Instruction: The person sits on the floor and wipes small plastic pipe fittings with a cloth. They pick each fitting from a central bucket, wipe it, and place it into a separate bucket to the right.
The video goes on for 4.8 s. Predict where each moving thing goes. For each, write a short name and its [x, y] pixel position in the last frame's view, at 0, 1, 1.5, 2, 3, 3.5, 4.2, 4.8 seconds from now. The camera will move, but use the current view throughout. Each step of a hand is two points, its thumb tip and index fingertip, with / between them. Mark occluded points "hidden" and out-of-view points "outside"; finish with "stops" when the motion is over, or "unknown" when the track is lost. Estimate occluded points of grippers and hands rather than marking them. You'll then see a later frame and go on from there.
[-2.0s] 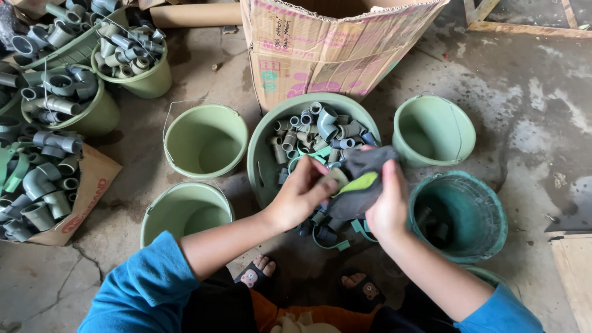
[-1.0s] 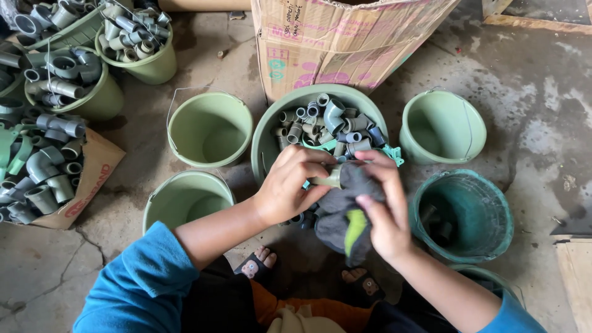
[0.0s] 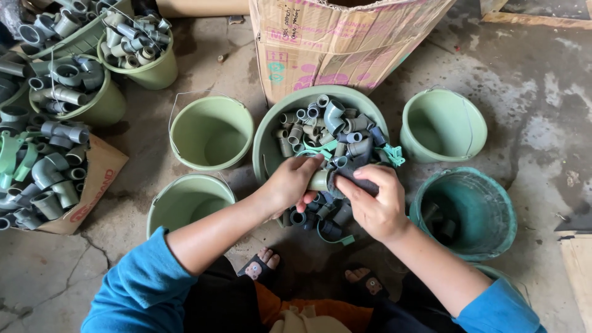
dark grey cloth with lime green patch: [355, 176] [345, 216] [385, 234] [445, 265] [449, 242] [423, 196] [334, 172] [336, 172]
small greenish-grey pipe fitting: [321, 180] [338, 197] [386, 200] [448, 209] hidden hidden hidden hidden
left hand: [320, 157]/[325, 176] [354, 206]/[353, 192] [378, 195]/[392, 181] [452, 207]/[450, 199] [409, 202]/[417, 204] [370, 175]/[372, 170] [296, 186]/[297, 182] [326, 195]/[326, 194]
right hand: [348, 182]/[333, 177] [367, 173]/[361, 169] [391, 182]/[375, 163] [429, 220]/[428, 207] [441, 232]/[448, 228] [403, 175]/[400, 157] [316, 149]/[313, 145] [320, 149]/[321, 152]

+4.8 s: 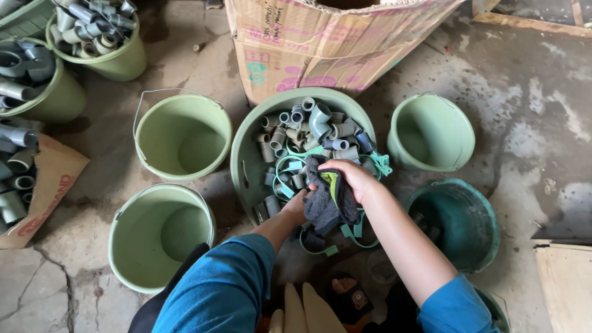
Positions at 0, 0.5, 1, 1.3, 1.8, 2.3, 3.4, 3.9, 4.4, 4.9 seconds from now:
dark grey cloth with lime green patch: [329, 196] [355, 184] [404, 180] [379, 213] [389, 196] [374, 212] [361, 230] [358, 238] [369, 215] [355, 258]
blue-grey straight pipe adapter: hidden hidden [347, 185] [363, 210] [347, 192] [357, 219] [342, 217] [344, 237] [349, 217] [332, 240]
left hand: [314, 205]/[314, 204] [325, 205]/[322, 197] [340, 172]/[351, 171] [358, 220]/[357, 196] [344, 202]/[339, 173] [361, 231]/[364, 203] [358, 235]/[328, 229] [346, 215]/[332, 247] [359, 232]/[337, 229] [338, 267]/[333, 222]
right hand: [312, 170]/[313, 173] [349, 148]/[341, 153] [439, 146]/[412, 135] [401, 181]/[379, 174] [437, 175]/[406, 157] [372, 220]/[383, 181] [368, 198]/[370, 197] [340, 261]/[354, 234] [375, 203]/[382, 196] [339, 222]/[336, 203]

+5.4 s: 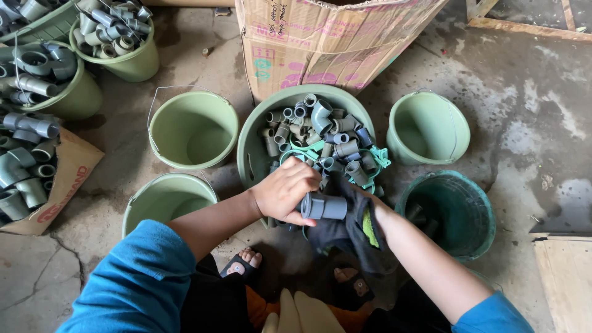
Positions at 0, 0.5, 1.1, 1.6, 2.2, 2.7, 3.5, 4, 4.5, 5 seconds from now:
dark grey cloth with lime green patch: [359, 233] [348, 241] [339, 189] [338, 214] [336, 207] [336, 232] [351, 191] [333, 199] [347, 195] [347, 193]
blue-grey straight pipe adapter: [324, 207] [329, 218] [324, 197] hidden hidden [321, 220] [322, 174] [322, 182] [330, 174] [329, 168]
left hand: [312, 229]/[318, 191] [342, 238]/[329, 211] [315, 167]/[321, 177] [335, 193]/[327, 191] [322, 173]/[322, 179] [334, 197]/[330, 220] [310, 158]/[310, 163] [313, 161]/[312, 169] [329, 188]/[330, 161] [342, 178]/[330, 175]
right hand: [328, 185]/[326, 188] [346, 183]/[336, 190] [341, 186]/[323, 166] [343, 185]/[339, 183] [334, 182]/[332, 182] [324, 248]/[324, 211] [356, 172]/[358, 178] [322, 197]/[332, 177] [337, 178]/[337, 173] [341, 183]/[344, 172]

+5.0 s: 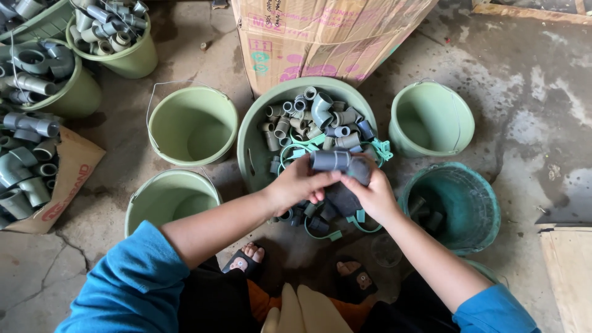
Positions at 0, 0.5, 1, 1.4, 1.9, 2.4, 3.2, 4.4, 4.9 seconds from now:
dark grey cloth with lime green patch: [350, 187] [343, 199] [340, 190] [348, 187] [350, 168] [360, 177] [356, 198] [361, 216] [401, 215]
blue-grey straight pipe adapter: [330, 162] [306, 148] [317, 157] [325, 164] [335, 172] [319, 185] [343, 169] [352, 177] [396, 189]
left hand: [344, 172]/[332, 168] [319, 159]/[312, 139] [320, 174]/[323, 163] [332, 177]/[327, 172] [336, 170]/[330, 171] [322, 166]/[307, 194] [334, 170]/[340, 157] [359, 190]/[359, 165] [385, 202]/[392, 171]
right hand: [343, 176]/[346, 165] [347, 176]/[341, 179] [339, 175]/[342, 169] [333, 179]/[341, 171] [344, 183]/[356, 178] [358, 188]/[372, 177] [369, 159]/[366, 157] [349, 186]/[355, 180] [399, 191]/[406, 179]

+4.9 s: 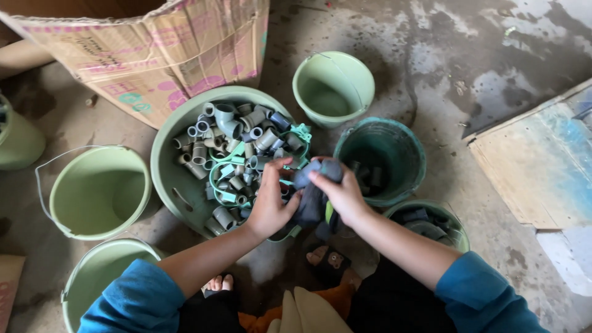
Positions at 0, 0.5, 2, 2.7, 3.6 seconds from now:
dark grey cloth with lime green patch: [319, 196] [384, 161] [314, 155] [232, 186] [232, 178]
blue-grey straight pipe adapter: [308, 173] hidden hidden [337, 157] [337, 157]
left hand: [297, 191]/[289, 161] [304, 188]/[308, 175] [266, 215]/[266, 205] [221, 235]/[230, 217] [222, 211]/[216, 196]
right hand: [306, 175]/[311, 160] [378, 151]/[389, 142] [291, 142]/[301, 127] [229, 183]/[228, 169] [230, 177]/[231, 169]

